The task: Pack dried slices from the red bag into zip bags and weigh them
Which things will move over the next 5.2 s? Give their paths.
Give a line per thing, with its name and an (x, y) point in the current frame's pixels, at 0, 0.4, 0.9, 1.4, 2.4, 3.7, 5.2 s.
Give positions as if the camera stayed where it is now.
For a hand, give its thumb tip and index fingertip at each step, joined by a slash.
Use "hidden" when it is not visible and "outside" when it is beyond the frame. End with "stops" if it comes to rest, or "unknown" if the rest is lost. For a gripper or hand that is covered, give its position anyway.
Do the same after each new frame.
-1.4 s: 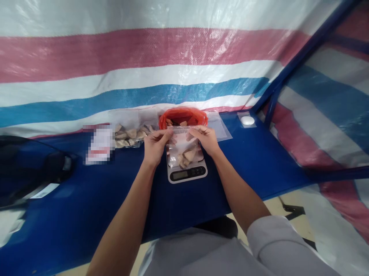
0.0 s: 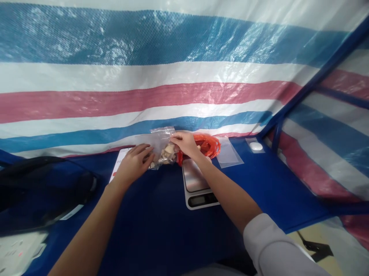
clear zip bag: (228, 153) (228, 153) (228, 153) (228, 153) (228, 153) (228, 151) (206, 165)
left hand: (154, 154)/(155, 150) (153, 156)/(156, 151) (154, 156)/(155, 148) (157, 156)/(158, 150) (179, 178)/(177, 166) (179, 178)/(176, 166) (199, 153)/(206, 149)
right hand: (170, 139)/(169, 140) (174, 140)/(173, 132) (161, 154)/(158, 149) (171, 155)/(166, 150) (222, 165)/(217, 157) (222, 159)/(220, 155) (213, 171)/(206, 170)

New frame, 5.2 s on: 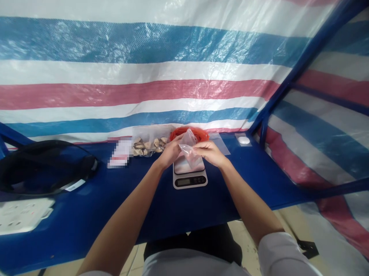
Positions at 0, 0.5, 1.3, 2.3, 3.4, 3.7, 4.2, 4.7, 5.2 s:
clear zip bag: (189, 149) (189, 148) (177, 143) (172, 145) (176, 151) (176, 151) (178, 153) (182, 148) (183, 147)
left hand: (184, 139)/(191, 137) (187, 140)/(189, 140) (178, 133)/(178, 136) (176, 143)/(174, 146) (177, 137)/(176, 144) (181, 139)/(179, 147) (178, 144)/(172, 150) (189, 148)/(182, 133) (190, 151)/(179, 131)
right hand: (192, 151)/(188, 152) (193, 149)/(190, 149) (179, 138)/(179, 141) (184, 134)/(182, 132) (180, 141)/(180, 144) (181, 142)/(181, 142) (187, 143)/(186, 144) (186, 140)/(184, 141) (185, 140)/(184, 141)

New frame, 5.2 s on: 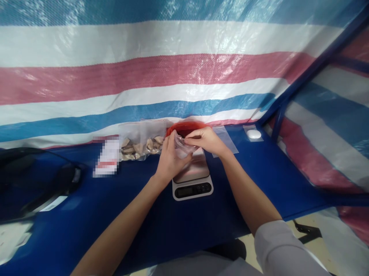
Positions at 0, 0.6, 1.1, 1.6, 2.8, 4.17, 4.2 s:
clear zip bag: (182, 153) (182, 153) (186, 151) (181, 152) (170, 150) stops
left hand: (191, 153)/(177, 130) (188, 152)/(181, 133) (191, 160)/(184, 132) (189, 151)/(181, 132) (180, 143)/(174, 128) (181, 147)/(176, 131) (182, 147)/(176, 131)
right hand: (184, 142)/(183, 143) (188, 136)/(185, 135) (185, 142)/(182, 143) (181, 143)/(178, 141) (187, 135)/(187, 137) (184, 135)/(181, 134) (183, 135)/(181, 134)

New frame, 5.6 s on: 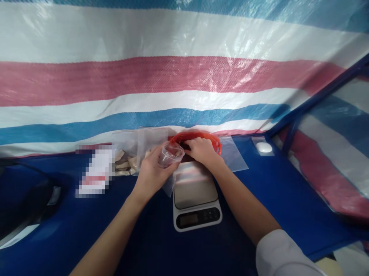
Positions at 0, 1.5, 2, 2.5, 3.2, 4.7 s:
clear zip bag: (170, 165) (175, 171) (175, 176) (174, 176) (164, 167) (168, 169)
dried slices: hidden (182, 153) hidden hidden (159, 183) (161, 184)
left hand: (179, 160)/(173, 143) (186, 166)/(180, 145) (187, 170)/(187, 152) (185, 167)/(185, 152) (174, 158)/(167, 141) (178, 161)/(173, 143)
right hand: (182, 150)/(185, 147) (190, 155)/(187, 161) (187, 162)/(184, 171) (182, 161)/(176, 164) (173, 156)/(177, 151) (191, 151)/(183, 146)

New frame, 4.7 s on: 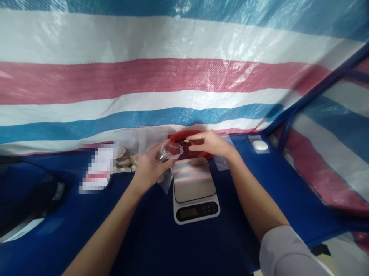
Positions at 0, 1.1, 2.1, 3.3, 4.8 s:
left hand: (178, 157)/(173, 141) (183, 161)/(179, 142) (176, 154)/(169, 139) (180, 161)/(180, 146) (174, 151)/(164, 137)

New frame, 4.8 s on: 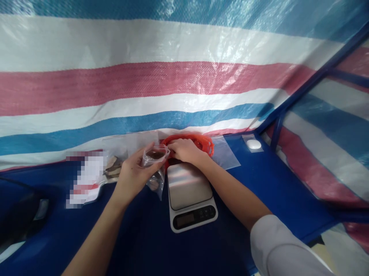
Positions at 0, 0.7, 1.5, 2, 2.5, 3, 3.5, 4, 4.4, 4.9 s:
clear zip bag: (156, 170) (157, 171) (165, 176) (164, 175) (167, 183) (171, 180) (191, 180) (191, 177) stops
dried slices: (153, 183) (154, 183) hidden hidden (163, 191) (169, 185) (184, 182) (188, 177) (184, 175) (184, 175)
left hand: (167, 158)/(157, 143) (168, 160)/(159, 143) (176, 167)/(174, 155) (174, 165)/(169, 148) unknown
right hand: (170, 153)/(167, 155) (172, 154)/(168, 155) (168, 162)/(161, 165) unknown

